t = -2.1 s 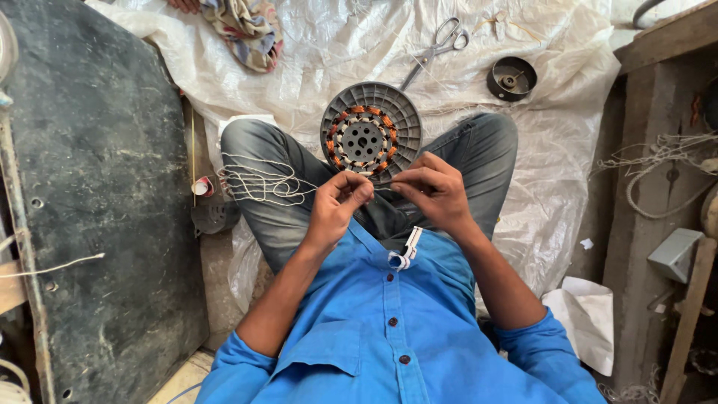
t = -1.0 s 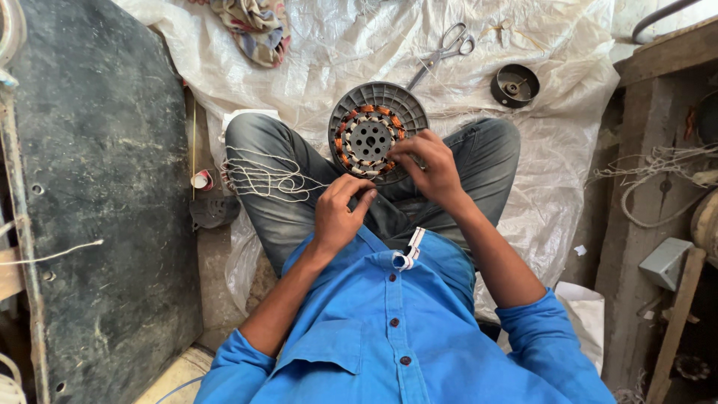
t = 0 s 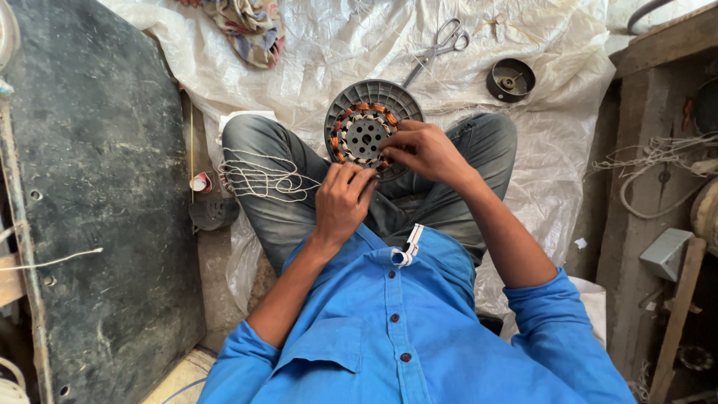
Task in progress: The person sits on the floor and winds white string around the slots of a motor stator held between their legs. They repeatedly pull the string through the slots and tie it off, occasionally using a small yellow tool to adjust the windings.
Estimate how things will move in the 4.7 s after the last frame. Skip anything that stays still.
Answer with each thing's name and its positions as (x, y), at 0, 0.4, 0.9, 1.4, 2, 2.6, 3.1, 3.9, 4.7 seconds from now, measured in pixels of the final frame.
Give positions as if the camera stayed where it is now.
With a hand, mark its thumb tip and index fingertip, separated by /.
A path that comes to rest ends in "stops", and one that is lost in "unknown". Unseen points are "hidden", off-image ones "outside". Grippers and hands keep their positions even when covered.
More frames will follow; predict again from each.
white string: (270, 182) (275, 180) (278, 182) (277, 175) (270, 184) (269, 180) (286, 185) (274, 184) (296, 189)
left hand: (376, 183)/(374, 172) (388, 176)/(398, 168) (395, 192)/(392, 184) (392, 230)/(397, 227) (391, 236)/(397, 241) (388, 198)/(390, 209) (372, 196)/(372, 202) (367, 191)/(366, 194) (375, 202)/(373, 200)
right hand: (387, 155)/(384, 147) (390, 144)/(394, 138) (394, 180)/(394, 158) (422, 214)/(420, 203) (393, 194)/(389, 182) (403, 224)/(392, 214) (536, 198)/(530, 194) (419, 209)/(416, 205) (436, 204)/(428, 199)

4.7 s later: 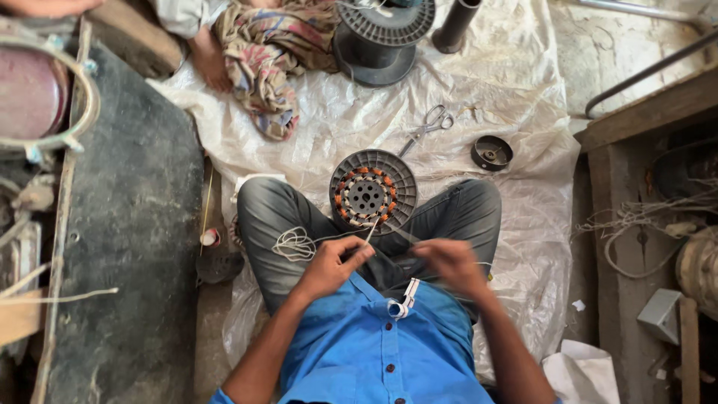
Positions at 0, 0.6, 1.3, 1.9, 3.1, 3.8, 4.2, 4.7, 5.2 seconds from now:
white string: (298, 244) (376, 235) (398, 219) (388, 222) (393, 227) (416, 237) (388, 224) (405, 226) (427, 218)
left hand: (369, 252)/(368, 251) (378, 257)/(377, 256) (345, 237)/(349, 239) (335, 222)/(345, 224) (380, 233)/(371, 211) (369, 233)/(370, 226) (368, 227)/(377, 226) (376, 230)/(385, 229) (373, 220)/(385, 214)
right hand: (427, 255)/(419, 251) (430, 251)/(436, 226) (490, 244)/(497, 231) (405, 248)/(404, 241) (428, 227)/(416, 243) (544, 248)/(559, 255) (388, 235)/(398, 223) (412, 228)/(415, 223) (381, 242)/(379, 228)

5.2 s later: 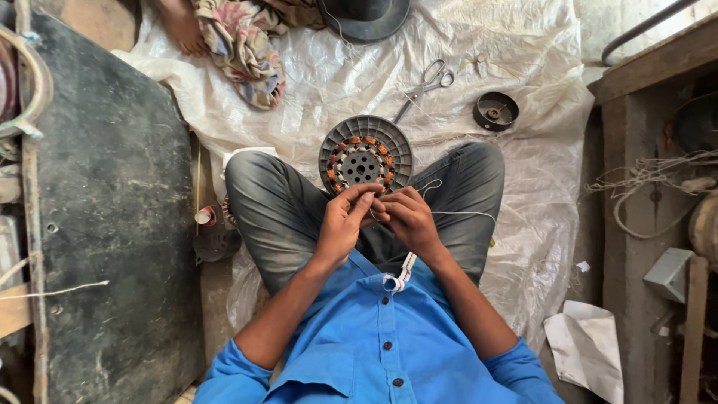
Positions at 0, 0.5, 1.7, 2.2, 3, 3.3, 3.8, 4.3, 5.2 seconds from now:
white string: (426, 193) (390, 185) (388, 179) (386, 179) (383, 176) (384, 174) (386, 178) (390, 191) (389, 210)
left hand: (368, 195)/(381, 188) (367, 203)/(365, 187) (368, 204)/(363, 191) (371, 206)/(366, 194) stops
right hand: (377, 218)/(375, 204) (381, 204)/(384, 199) (371, 190)/(372, 186) (373, 190)/(374, 184) (374, 194)/(376, 189) (374, 193)/(375, 187) (374, 194)/(375, 188) (386, 211)/(397, 194) (400, 213)/(403, 198)

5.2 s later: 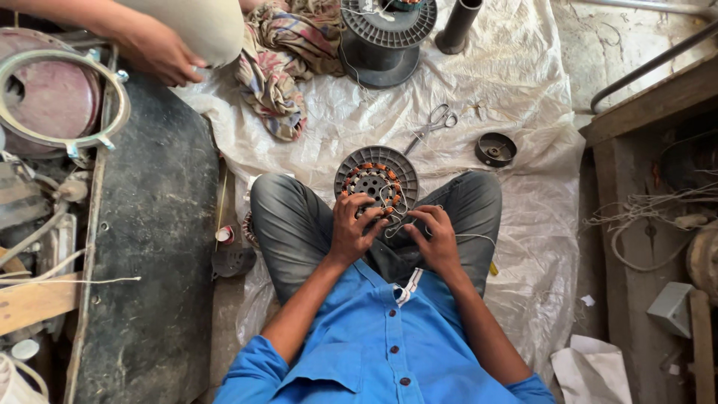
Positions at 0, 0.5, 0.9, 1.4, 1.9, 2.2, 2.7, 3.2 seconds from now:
white string: (397, 222) (402, 220) (439, 235) (455, 231) (444, 229) stops
right hand: (407, 226)/(411, 213) (407, 229)/(410, 224) (524, 256)/(529, 252) (392, 221)/(396, 214) (390, 234)/(392, 231) (382, 237)/(381, 230) (381, 238)/(380, 235) (378, 240)/(376, 238)

